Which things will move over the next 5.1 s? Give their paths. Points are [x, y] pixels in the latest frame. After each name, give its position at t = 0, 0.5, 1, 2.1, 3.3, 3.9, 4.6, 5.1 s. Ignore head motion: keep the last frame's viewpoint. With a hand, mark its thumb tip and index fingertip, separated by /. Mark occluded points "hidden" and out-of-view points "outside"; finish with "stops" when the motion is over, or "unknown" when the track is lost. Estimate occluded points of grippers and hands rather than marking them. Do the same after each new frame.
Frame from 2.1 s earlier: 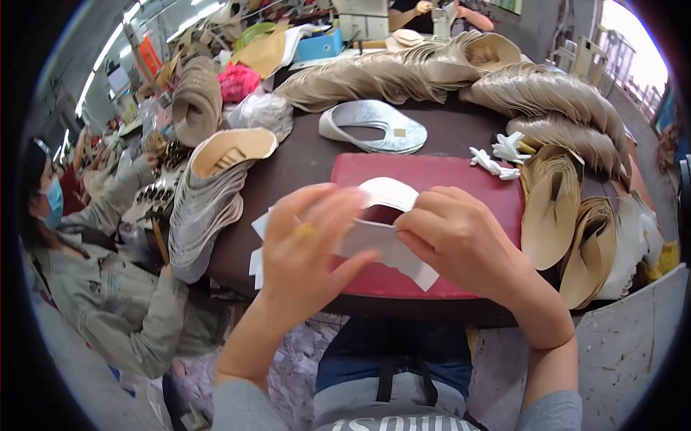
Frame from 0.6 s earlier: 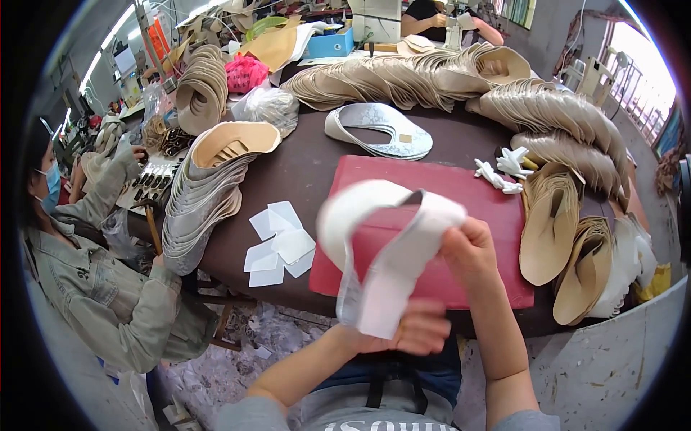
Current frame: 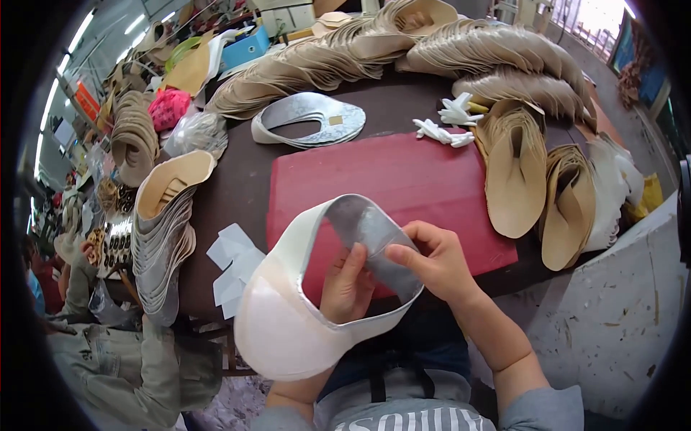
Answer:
silver shoe upper with white backing: [313, 296] [396, 187] [396, 187] [398, 213] [385, 221] [403, 265] [432, 204] [427, 201]
tan shoe lining: [514, 178] [514, 178] [514, 178] [514, 178] [514, 178] [514, 178] [514, 178] [517, 193]
small white foam strip: hidden hidden [443, 132] [395, 200] [383, 211] hidden hidden hidden
left hand: [352, 249]/[369, 238] [380, 280]/[391, 271] [373, 222]/[395, 190] [379, 216]/[396, 193] [361, 227]/[357, 194] [356, 246]/[381, 202] [427, 264]/[444, 246] [473, 257]/[481, 237]
right hand: [396, 245]/[385, 246] [448, 121]/[451, 121] [444, 129]/[444, 131] [405, 206]/[412, 186] [406, 210]/[417, 190] [449, 246]/[442, 247] [553, 234]/[559, 224] [523, 239]/[524, 238]

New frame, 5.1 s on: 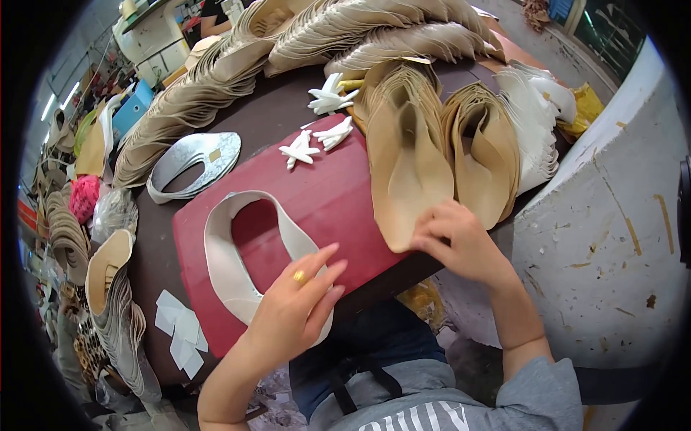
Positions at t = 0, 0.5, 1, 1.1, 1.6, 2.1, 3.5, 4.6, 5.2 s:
silver shoe upper with white backing: [259, 259] [259, 259] [252, 238] [256, 237] [217, 277] [265, 248] [229, 271] [231, 258] [215, 264]
tan shoe lining: [410, 178] [334, 179] [280, 296] [284, 298] [287, 296] [279, 296] [266, 290] stops
left hand: [340, 298]/[343, 272] [250, 196]/[250, 186] [240, 321]/[226, 305] [246, 324]/[232, 310] [250, 320]/[236, 313] [311, 338]/[296, 314] [303, 292]/[287, 265] [320, 361]/[325, 356] [321, 316]/[296, 288]
right hand: [419, 243]/[421, 240] [366, 147]/[378, 119] [295, 298]/[288, 274] [300, 299]/[293, 274] [304, 294]/[294, 271] [304, 295]/[292, 277] [291, 242]/[286, 234] [312, 233]/[285, 214] [286, 259]/[271, 243]

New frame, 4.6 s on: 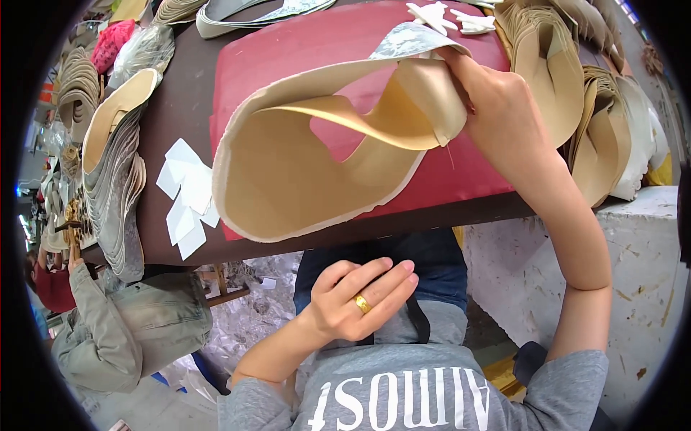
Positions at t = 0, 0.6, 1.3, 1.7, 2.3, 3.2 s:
silver shoe upper with white backing: [318, 84] [282, 88] [301, 74] [327, 118] [400, 124] [413, 116]
tan shoe lining: [324, 156] [317, 160] [312, 148] [383, 87] [454, 76] [459, 66]
left hand: [396, 282]/[411, 278] [410, 214]/[402, 163] [412, 175]/[402, 130] [414, 175]/[404, 146] [444, 139]/[424, 110] [465, 97]/[467, 79]
right hand: [463, 96]/[442, 53] [423, 112]/[411, 79] [445, 115]/[438, 96] [461, 76]/[456, 63] [480, 88]/[484, 78] [487, 75]/[494, 62]

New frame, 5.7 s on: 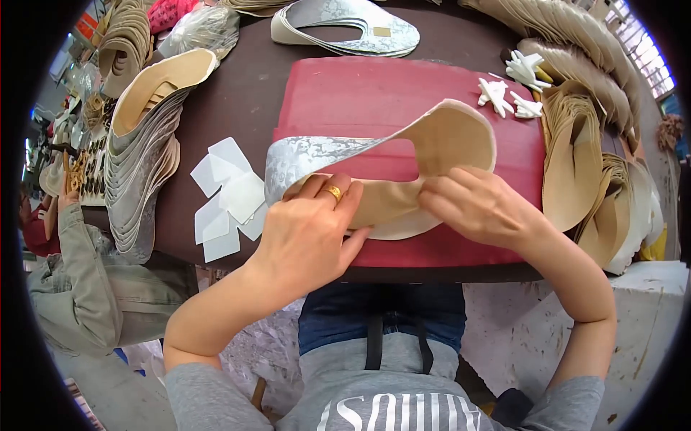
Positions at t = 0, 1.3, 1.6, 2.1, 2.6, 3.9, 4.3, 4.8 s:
silver shoe upper with white backing: [340, 156] [357, 180] [342, 169] [301, 165] [344, 156] [298, 225] [272, 136] [294, 107]
tan shoe lining: [416, 183] [386, 215] [401, 189] [373, 218] [384, 194] [394, 274] [376, 121] [347, 111]
left hand: [346, 225]/[356, 186] [329, 238]/[336, 210] [305, 242]/[313, 214] [319, 257]/[334, 234] [330, 243]/[347, 221] [263, 294]/[268, 284] [297, 263]/[307, 246] [309, 273]/[309, 267]
right hand: [440, 201]/[422, 186] [427, 248]/[415, 213] [368, 247]/[359, 200] [393, 208]/[382, 183] [382, 192]/[396, 148] [323, 320]/[302, 284] [434, 254]/[405, 230] [392, 278]/[381, 264]

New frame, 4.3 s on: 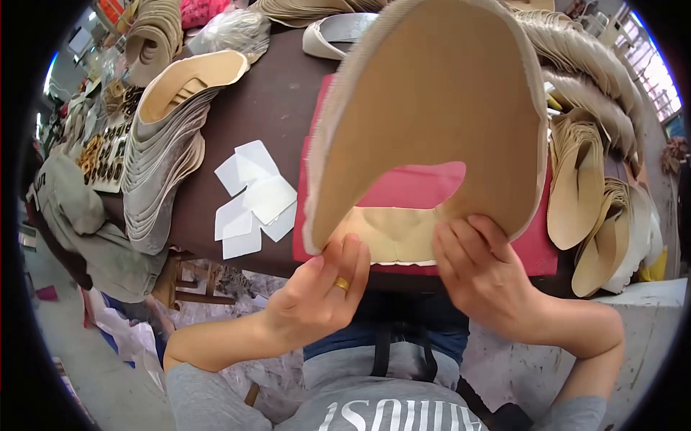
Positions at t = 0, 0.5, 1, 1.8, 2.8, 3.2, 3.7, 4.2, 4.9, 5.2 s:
silver shoe upper with white backing: [329, 140] [358, 116] [364, 115] [403, 198] [405, 157] [412, 135] [429, 187] [429, 198] [453, 233] [453, 220]
tan shoe lining: [426, 140] [409, 128] [415, 124] [489, 150] [406, 162] [420, 111] [442, 179] [442, 190] [469, 227] [470, 226]
left hand: [339, 261]/[353, 246] [355, 271]/[354, 265] [360, 275]/[357, 270] [393, 249]/[401, 238] [367, 293]/[366, 303] [419, 274]/[436, 258] [419, 300]/[441, 278] [426, 295]/[452, 260] [416, 315]/[449, 286] [393, 279]/[422, 257]
right hand: [463, 262]/[441, 239] [430, 279]/[422, 266] [432, 277]/[419, 262] [455, 252]/[444, 230] [470, 279]/[455, 276] [480, 289]/[476, 279] [504, 228]/[506, 203] [494, 251]/[489, 217] [510, 215]/[516, 183] [501, 214]/[503, 182]

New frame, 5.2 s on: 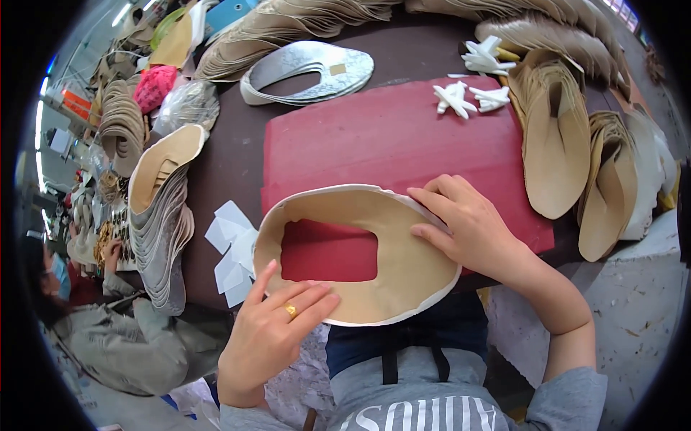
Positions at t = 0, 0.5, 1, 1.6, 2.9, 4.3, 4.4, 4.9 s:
silver shoe upper with white backing: [356, 254] [369, 246] [401, 241] [415, 234] [297, 261] [300, 210] [301, 214] [358, 153]
tan shoe lining: [378, 254] [387, 247] [416, 240] [432, 235] [356, 264] [313, 258] [314, 263] [360, 258]
left hand: [310, 316]/[332, 295] [317, 309]/[341, 289] [369, 316]/[378, 283] [374, 316]/[402, 296] [252, 322]/[258, 325] [273, 281]/[284, 249] [280, 285]/[286, 252] [309, 301]/[278, 288]
right hand: [423, 227]/[416, 194] [441, 221]/[432, 192] [498, 193]/[494, 167] [579, 129]/[574, 117] [381, 323]/[358, 318] [358, 297]/[350, 277] [356, 298]/[348, 281] [383, 296]/[378, 291]

